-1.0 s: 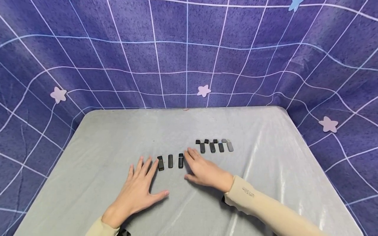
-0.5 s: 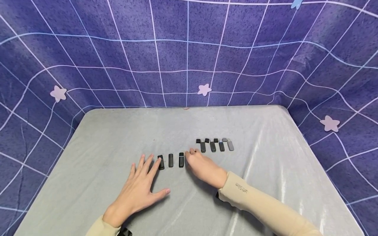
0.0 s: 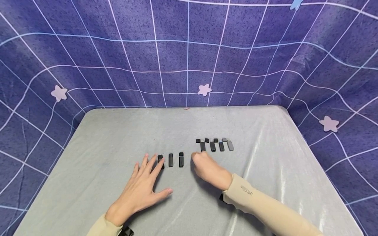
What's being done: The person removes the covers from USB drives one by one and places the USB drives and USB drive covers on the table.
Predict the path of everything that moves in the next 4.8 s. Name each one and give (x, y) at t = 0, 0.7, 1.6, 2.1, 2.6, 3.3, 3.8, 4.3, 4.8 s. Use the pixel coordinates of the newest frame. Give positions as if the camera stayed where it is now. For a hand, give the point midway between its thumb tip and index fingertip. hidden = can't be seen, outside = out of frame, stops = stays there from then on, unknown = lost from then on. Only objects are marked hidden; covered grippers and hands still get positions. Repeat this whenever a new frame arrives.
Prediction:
left hand: (164, 175) (177, 174) (195, 168) (195, 171) (193, 171) (192, 170) (191, 169) (191, 168) (188, 166)
right hand: (192, 164) (195, 165) (198, 170) (195, 168) (197, 170) (196, 169) (196, 165) (196, 164) (199, 164)

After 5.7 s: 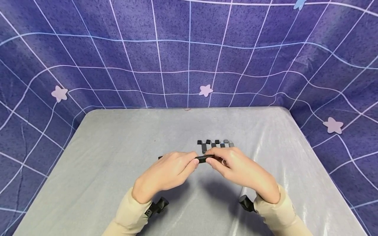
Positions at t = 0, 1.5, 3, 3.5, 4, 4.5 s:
black USB drive: (205, 158) (202, 160) (206, 162) (207, 167) stops
left hand: (189, 165) (190, 165) (194, 169) (193, 175) stops
right hand: (200, 159) (197, 162) (196, 167) (196, 171) (201, 170) (203, 172)

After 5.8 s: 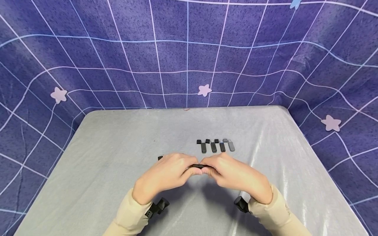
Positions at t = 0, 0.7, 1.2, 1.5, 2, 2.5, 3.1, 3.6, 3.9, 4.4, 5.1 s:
black USB drive: (204, 167) (206, 164) (206, 164) (205, 166) (205, 165) (206, 165) (207, 152) (210, 149) (211, 151) (212, 152) (214, 152)
black USB drive cap: (195, 166) (197, 162) (196, 164) (196, 166) (197, 165) (196, 165) (190, 160) (189, 157) (190, 157) (191, 157) (188, 153)
left hand: (192, 173) (195, 169) (194, 172) (192, 175) (192, 172) (190, 171) (191, 164) (188, 159) (190, 159) (191, 157) (187, 155)
right hand: (198, 173) (200, 169) (197, 169) (200, 172) (198, 171) (197, 168) (202, 152) (203, 148) (205, 151) (209, 154) (211, 153)

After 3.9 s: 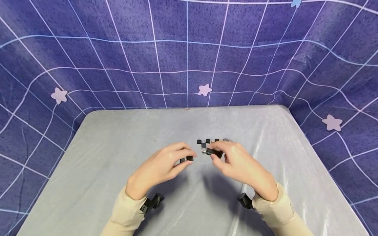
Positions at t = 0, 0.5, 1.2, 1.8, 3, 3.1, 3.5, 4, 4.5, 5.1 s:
black USB drive: (211, 151) (212, 153) (214, 153) (215, 146) (201, 136) (200, 137) (195, 140) (193, 145) (193, 147) (195, 148)
black USB drive cap: (190, 158) (191, 157) (188, 154) (179, 150) (189, 134) (188, 134) (187, 135) (186, 137) (187, 139) (189, 143)
left hand: (190, 159) (191, 158) (187, 155) (177, 151) (186, 134) (186, 134) (185, 136) (184, 138) (185, 140) (186, 144)
right hand: (205, 152) (209, 155) (211, 153) (212, 146) (198, 136) (196, 136) (191, 139) (190, 144) (190, 147) (193, 147)

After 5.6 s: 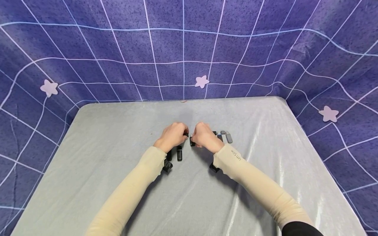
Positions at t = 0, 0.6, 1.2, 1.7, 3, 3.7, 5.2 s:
left hand: (183, 136) (183, 137) (184, 135) (182, 142) (162, 170) (155, 167) (169, 154)
right hand: (190, 140) (190, 140) (193, 140) (204, 151) (184, 168) (172, 157) (179, 151)

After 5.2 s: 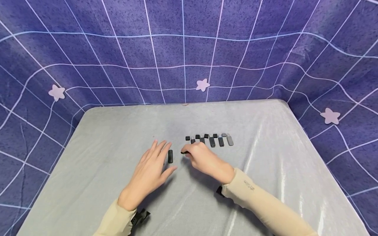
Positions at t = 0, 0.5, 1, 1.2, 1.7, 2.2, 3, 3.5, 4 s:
black USB drive with silver band: (185, 152) (188, 146) (191, 139) (193, 137) (195, 138) (194, 137) (195, 140) stops
left hand: (170, 155) (178, 150) (182, 143) (185, 140) (189, 141) (189, 144) (189, 149) stops
right hand: (180, 152) (177, 148) (182, 143) (184, 142) (186, 143) (187, 142) (190, 145) stops

